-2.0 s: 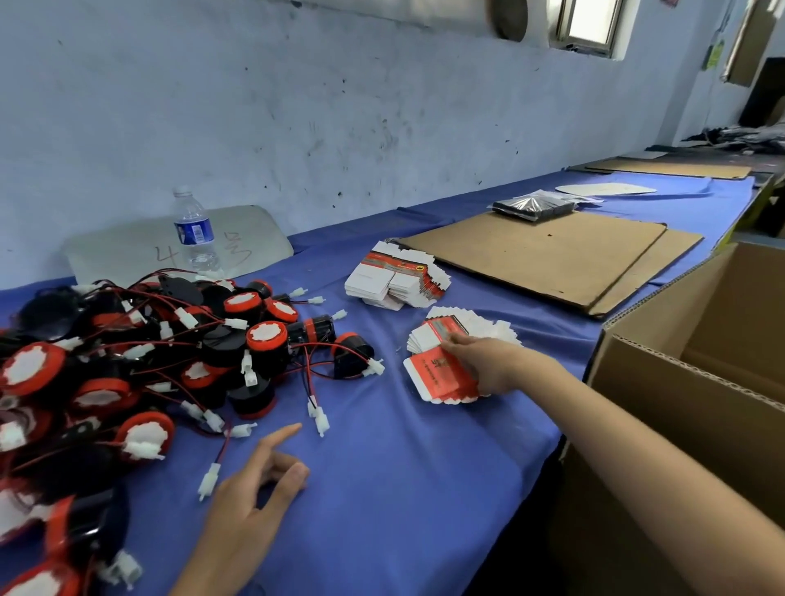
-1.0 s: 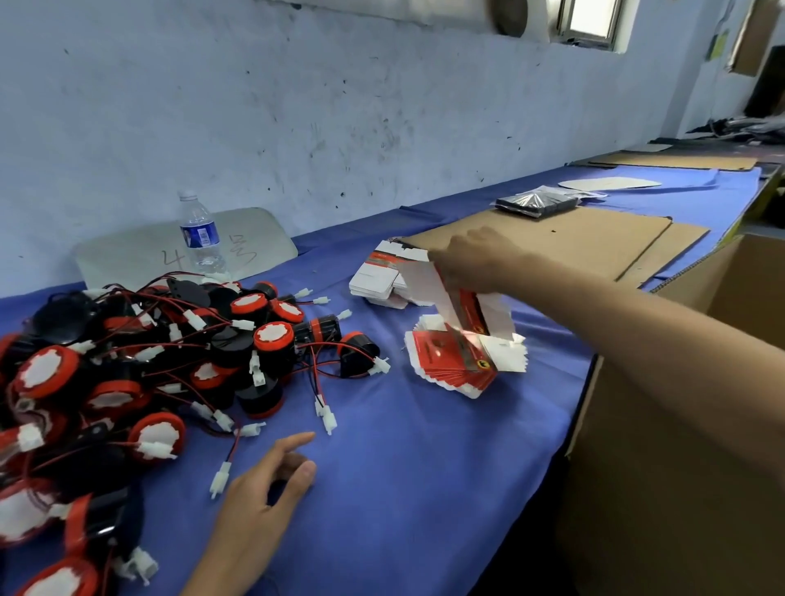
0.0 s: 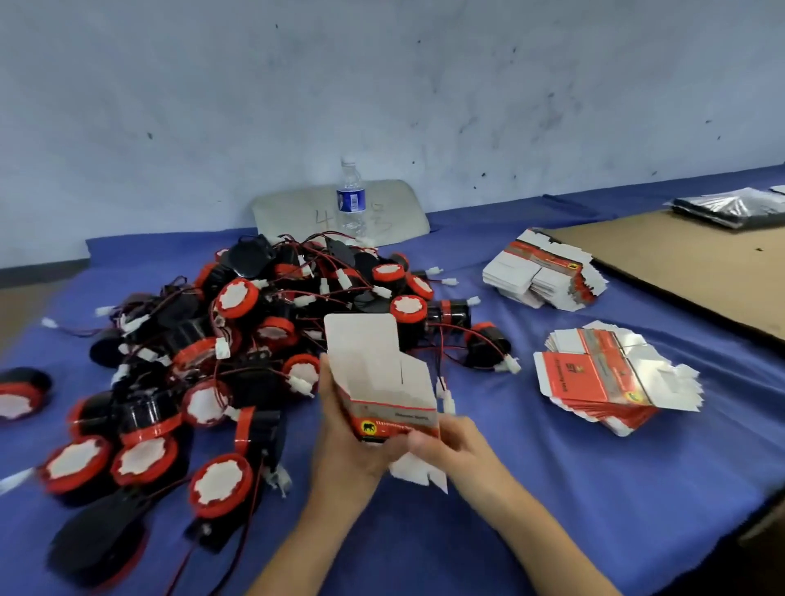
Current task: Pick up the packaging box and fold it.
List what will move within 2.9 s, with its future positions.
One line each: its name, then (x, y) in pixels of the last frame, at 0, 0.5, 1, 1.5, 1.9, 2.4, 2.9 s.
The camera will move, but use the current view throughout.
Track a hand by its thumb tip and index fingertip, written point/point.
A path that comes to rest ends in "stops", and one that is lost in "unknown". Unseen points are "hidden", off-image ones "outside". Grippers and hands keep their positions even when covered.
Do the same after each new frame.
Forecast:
red and white packaging box: (386, 399) (414, 396) (381, 433) (371, 424) (435, 399) (432, 414) (427, 419)
left hand: (428, 437)/(339, 346) (411, 404)/(389, 372) (342, 389)/(385, 395) (354, 388)/(402, 385) (384, 380)/(362, 350) (414, 418)/(393, 361) (409, 416)/(391, 371)
right hand: (401, 426)/(375, 423) (432, 395)/(431, 360) (425, 434)/(405, 396) (380, 497)/(401, 367) (447, 413)/(458, 365) (479, 404)/(454, 350) (462, 402)/(454, 354)

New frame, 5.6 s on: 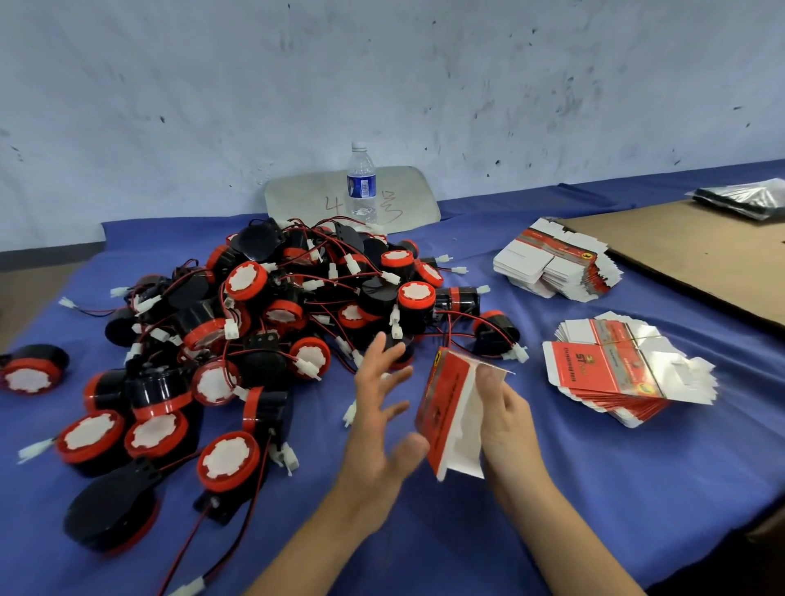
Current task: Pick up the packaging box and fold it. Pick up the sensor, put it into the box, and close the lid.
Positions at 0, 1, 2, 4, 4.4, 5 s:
red and white packaging box: (460, 412) (450, 417) (425, 382) hidden (373, 429) (373, 429)
red and black round wired sensor: (266, 413) (266, 413) (266, 413) (259, 414) (358, 314) (344, 366)
left hand: (457, 512)/(424, 374) (443, 436)/(433, 388) (416, 398)/(408, 357) unknown
right hand: (470, 368)/(442, 385) (463, 385)/(425, 394) (415, 419)/(433, 354) (272, 424)/(250, 377) (359, 359)/(367, 298) (437, 392)/(417, 366)

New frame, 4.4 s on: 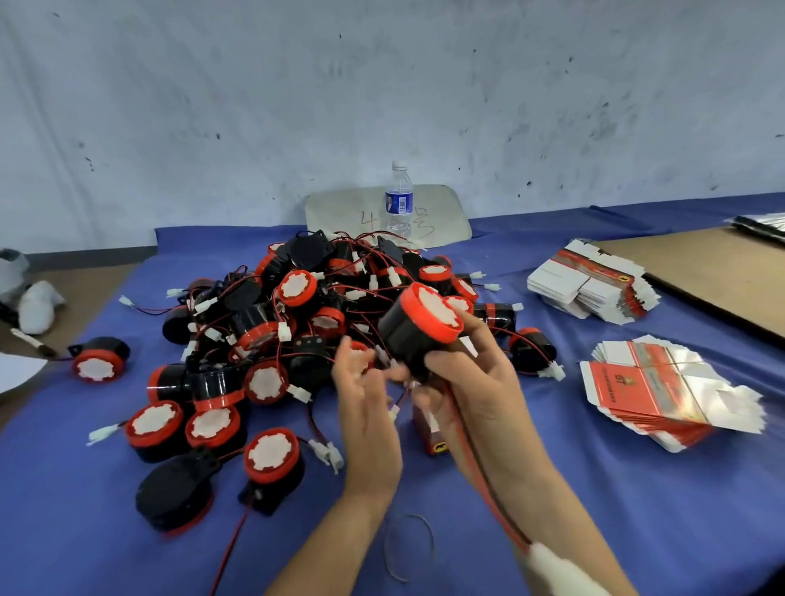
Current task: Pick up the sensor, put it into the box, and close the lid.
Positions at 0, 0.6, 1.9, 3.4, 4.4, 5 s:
red and white packaging box: (433, 430) (433, 430) (442, 380) (453, 390) (455, 372) (458, 377)
red and black round wired sensor: (421, 322) (402, 370) (445, 391) (447, 402) hidden hidden
right hand: (420, 364)/(430, 307) (488, 401)/(468, 375) (433, 402)/(451, 383) (478, 370)/(487, 327) (473, 412)/(477, 419) (492, 399)/(483, 388)

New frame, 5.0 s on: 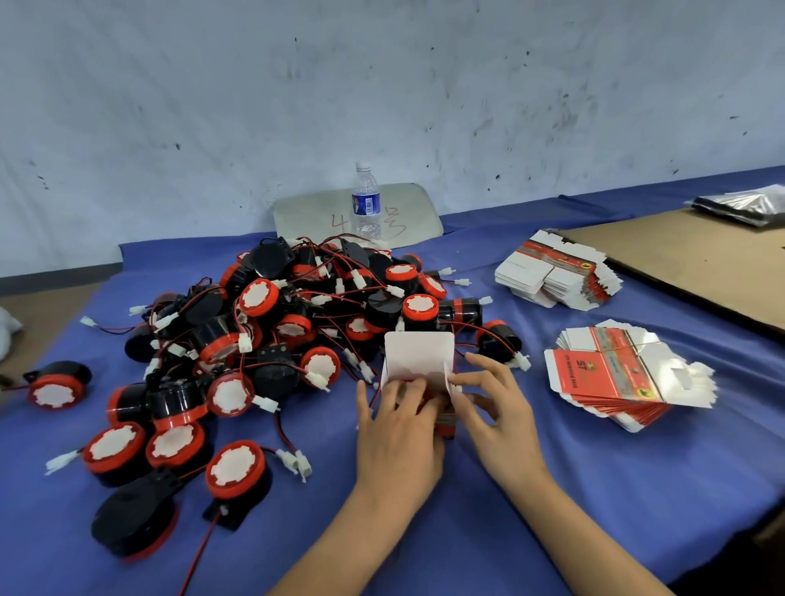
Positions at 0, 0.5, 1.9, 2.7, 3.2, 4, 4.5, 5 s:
red and white packaging box: (421, 375) (423, 385) (432, 393) (422, 398) (408, 404) (412, 405) (410, 408) (439, 413)
left hand: (439, 438)/(443, 408) (429, 410)/(425, 399) (457, 421)/(442, 401) (450, 424)/(442, 395) (439, 428)/(391, 361) (408, 424)/(388, 365) (426, 430)/(398, 368) (459, 441)/(414, 397)
right hand: (455, 394)/(446, 384) (446, 399)/(434, 390) (425, 336)/(420, 363) (417, 369)/(402, 359) (405, 399)/(394, 377) (397, 419)/(383, 375) (415, 410)/(395, 377) (430, 422)/(442, 392)

